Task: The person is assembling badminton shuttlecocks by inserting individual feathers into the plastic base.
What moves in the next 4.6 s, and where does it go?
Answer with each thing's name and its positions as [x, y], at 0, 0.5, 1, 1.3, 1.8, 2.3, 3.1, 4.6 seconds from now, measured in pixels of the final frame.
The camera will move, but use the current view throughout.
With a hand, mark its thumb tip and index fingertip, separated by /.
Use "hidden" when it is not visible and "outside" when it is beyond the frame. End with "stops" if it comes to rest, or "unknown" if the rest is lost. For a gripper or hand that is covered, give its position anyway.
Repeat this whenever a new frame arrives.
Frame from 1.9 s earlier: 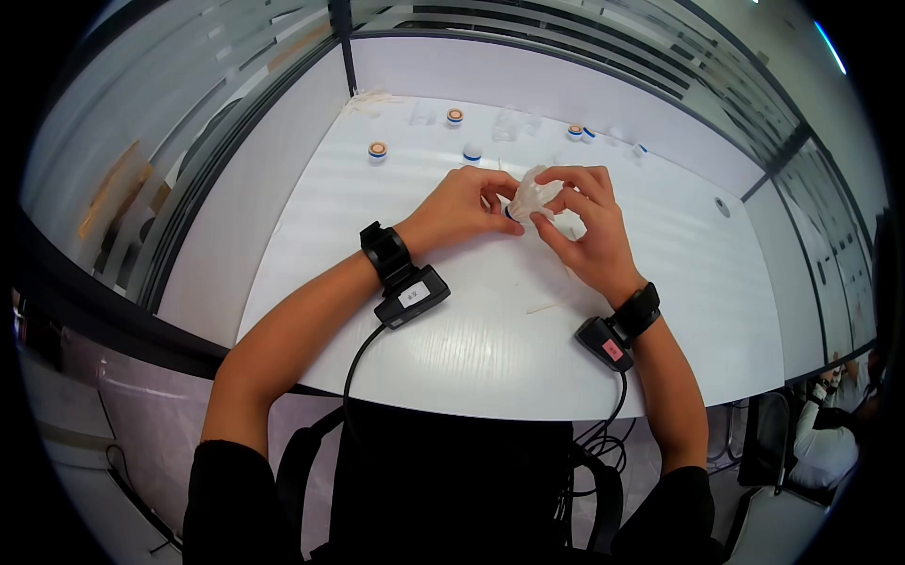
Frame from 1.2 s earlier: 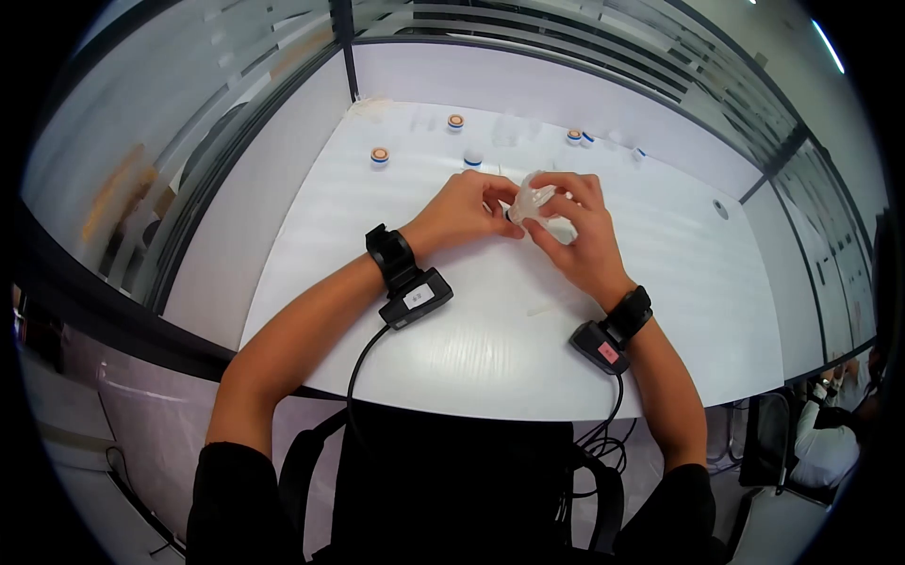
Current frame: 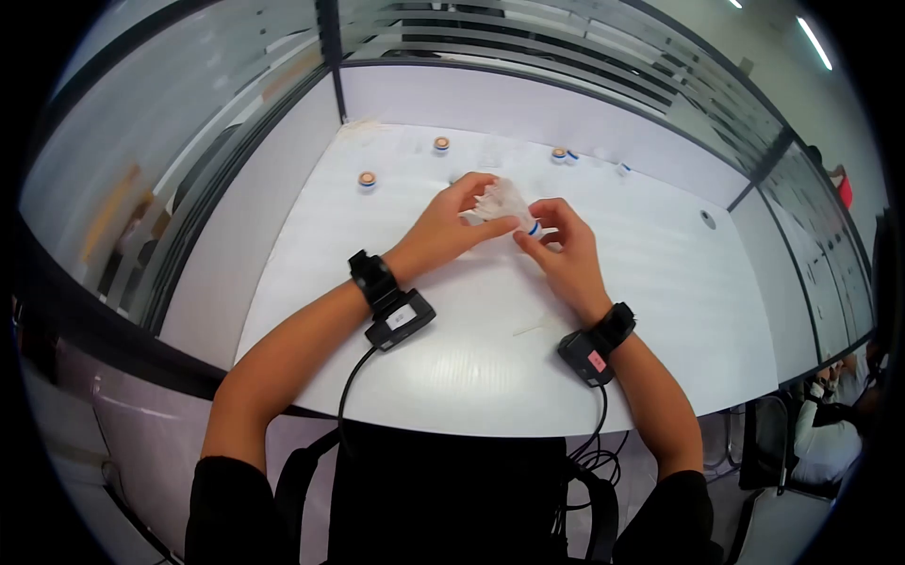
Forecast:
white shuttlecock with blue band: [509, 210] [520, 209] [523, 204] [509, 223] [509, 222] [520, 226] [527, 212] [522, 199]
left hand: [515, 224]/[503, 186] [517, 239]/[507, 210] [518, 231]/[511, 221] [515, 261]/[508, 210] [493, 217]/[499, 193] [506, 250]/[508, 213] [516, 245]/[506, 206] [492, 188]/[487, 174]
right hand: [520, 235]/[529, 212] [538, 220]/[545, 194] [534, 218]/[537, 198] [529, 232]/[531, 210] [536, 226]/[535, 205] [521, 223]/[526, 195] [540, 210]/[549, 185] [534, 217]/[546, 198]

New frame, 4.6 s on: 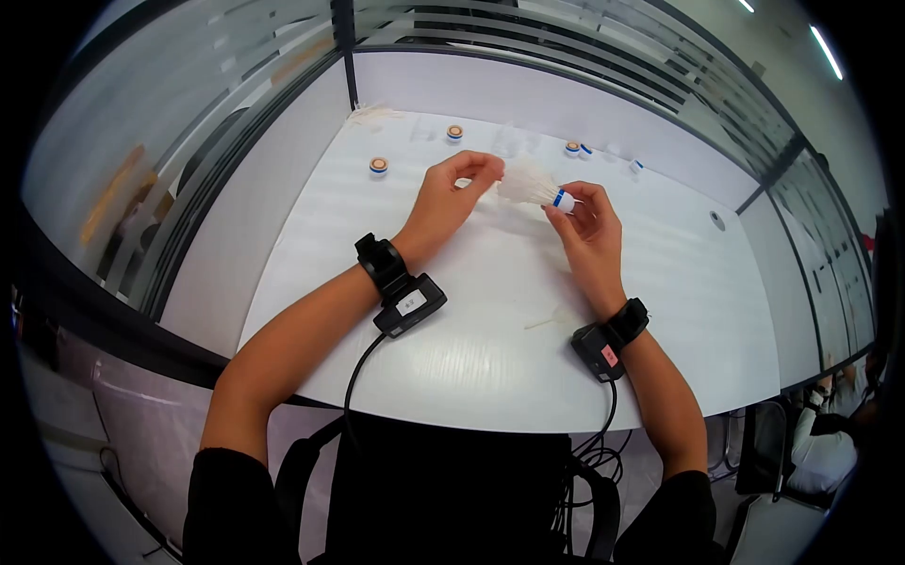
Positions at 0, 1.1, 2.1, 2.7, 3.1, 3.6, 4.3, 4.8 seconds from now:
white shuttlecock with blue band: [537, 189] [528, 195] [531, 197] [532, 196] [527, 197] [520, 188] stops
left hand: [508, 177]/[502, 163] [514, 194]/[500, 157] [521, 196]/[505, 153] [525, 201]/[509, 166] [520, 203]/[510, 182] [515, 193]/[506, 177] [511, 202]/[503, 181] [513, 200]/[500, 176]
right hand: [550, 208]/[562, 189] [536, 220]/[550, 201] [535, 220]/[547, 207] [537, 221]/[552, 206] [535, 223]/[551, 203] [572, 263]/[578, 243] [559, 353]/[559, 345] [565, 350]/[569, 342]

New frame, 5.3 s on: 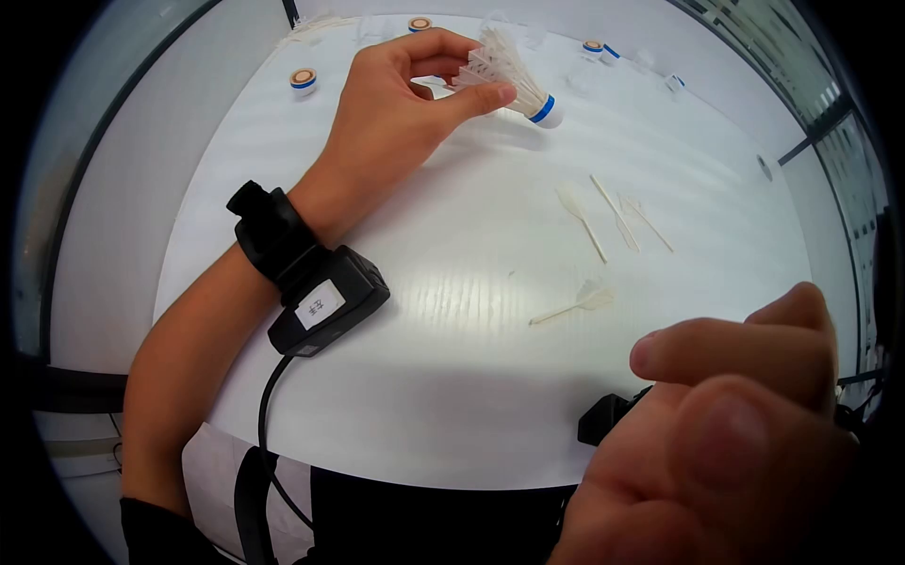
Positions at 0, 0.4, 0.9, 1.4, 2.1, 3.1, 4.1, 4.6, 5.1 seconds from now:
white shuttlecock with blue band: [511, 86] [512, 84] [511, 83] [528, 70] [530, 99] [539, 107] [546, 101] [548, 105] [542, 92]
left hand: [509, 96]/[488, 74] [501, 94]/[485, 66] [504, 97]/[486, 71] [522, 86]/[503, 67] [530, 120]/[520, 83] [518, 127]/[511, 101] [512, 86]/[516, 80] [528, 109]/[518, 97] [526, 102]/[506, 85]
right hand: [607, 430]/[632, 505] [595, 443]/[607, 534] [591, 454]/[606, 558] [657, 126]/[657, 33] [550, 130]/[555, 75] [548, 124]/[550, 102] [554, 132]/[572, 111] [549, 142]/[581, 112] [554, 129]/[570, 100]

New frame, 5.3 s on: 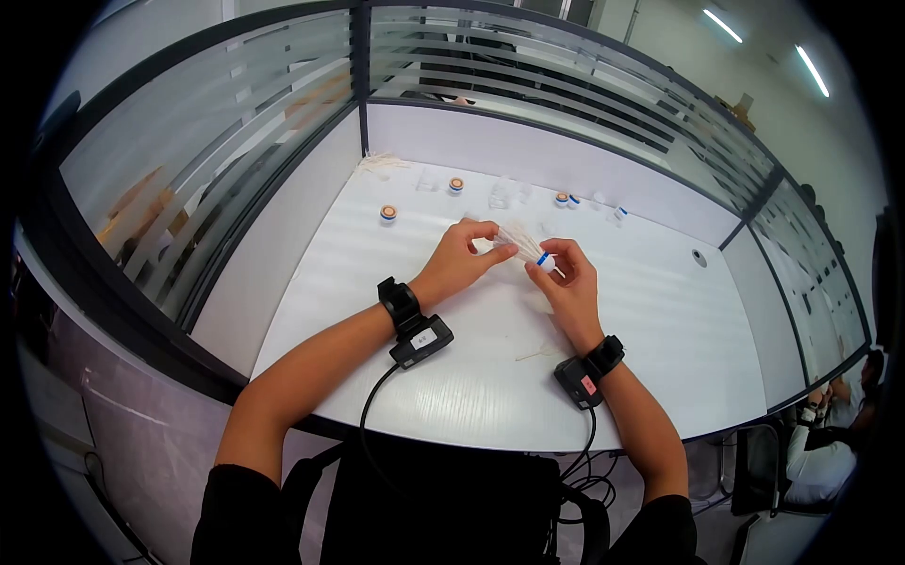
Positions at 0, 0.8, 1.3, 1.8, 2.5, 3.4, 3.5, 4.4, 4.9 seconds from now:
left hand: [515, 253]/[505, 242] [512, 249]/[506, 242] [512, 246]/[505, 245] [514, 250]/[507, 246] [506, 232]/[505, 238] [517, 254]/[518, 220] [518, 257]/[518, 222] [521, 250]/[512, 220] [514, 237]/[517, 236]
right hand: [529, 266]/[539, 249] [540, 252]/[539, 247] [543, 251]/[536, 255] [529, 265]/[538, 251] [532, 266]/[539, 250] [539, 265]/[544, 244] [541, 263]/[547, 242] [551, 251]/[556, 241] [552, 246]/[546, 256]

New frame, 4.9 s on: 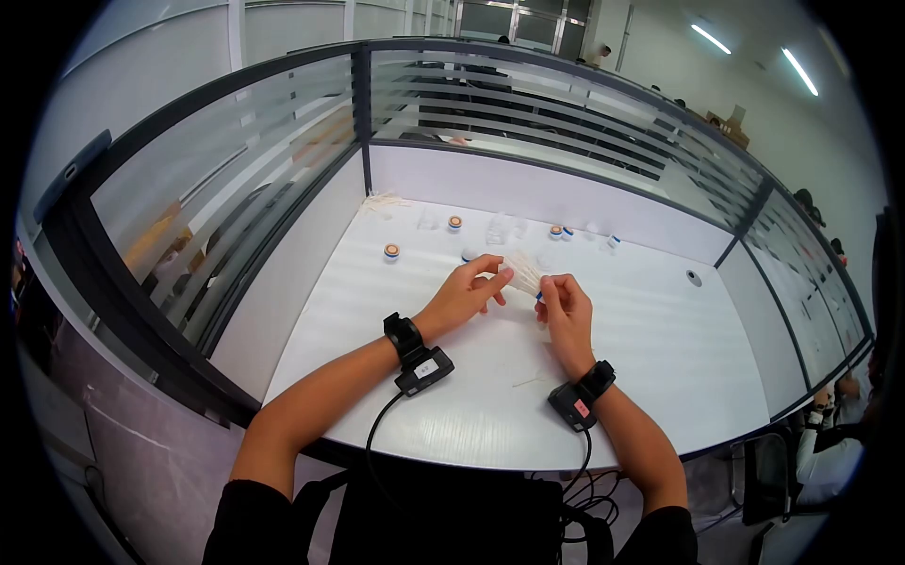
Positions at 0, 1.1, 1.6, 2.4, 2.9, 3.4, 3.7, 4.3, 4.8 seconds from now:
left hand: [508, 273]/[511, 271] [499, 265]/[506, 275] [500, 266]/[508, 275] [505, 271]/[513, 277] [503, 265]/[510, 282] [498, 265]/[507, 281] [498, 268]/[506, 282] [514, 291]/[505, 285] [490, 266]/[500, 275]

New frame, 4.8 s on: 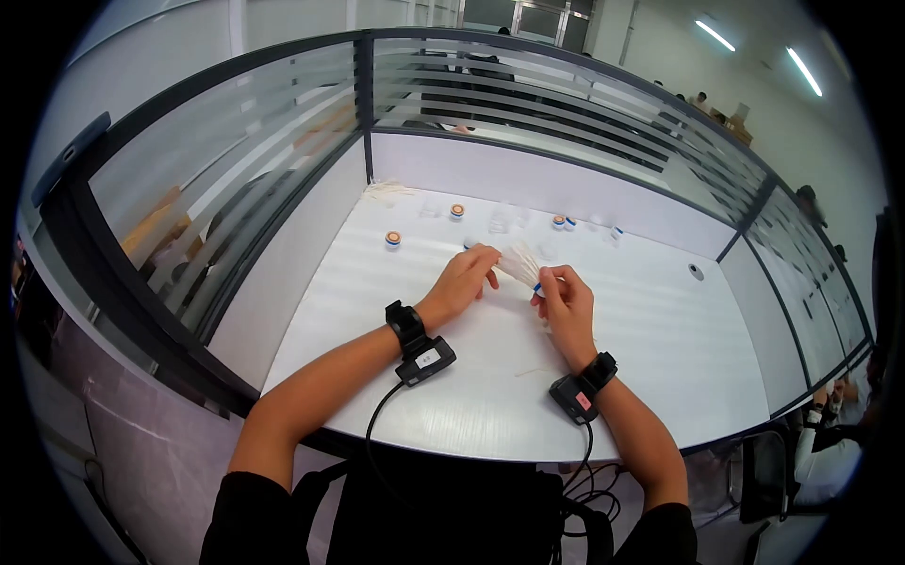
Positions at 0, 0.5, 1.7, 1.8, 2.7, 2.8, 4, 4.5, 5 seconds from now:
left hand: [493, 254]/[503, 264] [509, 264]/[504, 260] [503, 261]/[505, 259] [499, 256]/[503, 256] [508, 269]/[504, 261] [508, 270]/[504, 262] [507, 262]/[504, 259] [508, 262]/[512, 266] [513, 276]/[513, 271]
right hand: [540, 273]/[537, 281] [541, 271]/[541, 276] [534, 277]/[537, 276] [533, 277]/[538, 276] [528, 283]/[540, 271] [527, 285]/[538, 272] [526, 298]/[537, 278] [526, 283]/[535, 271] [525, 283]/[534, 267]

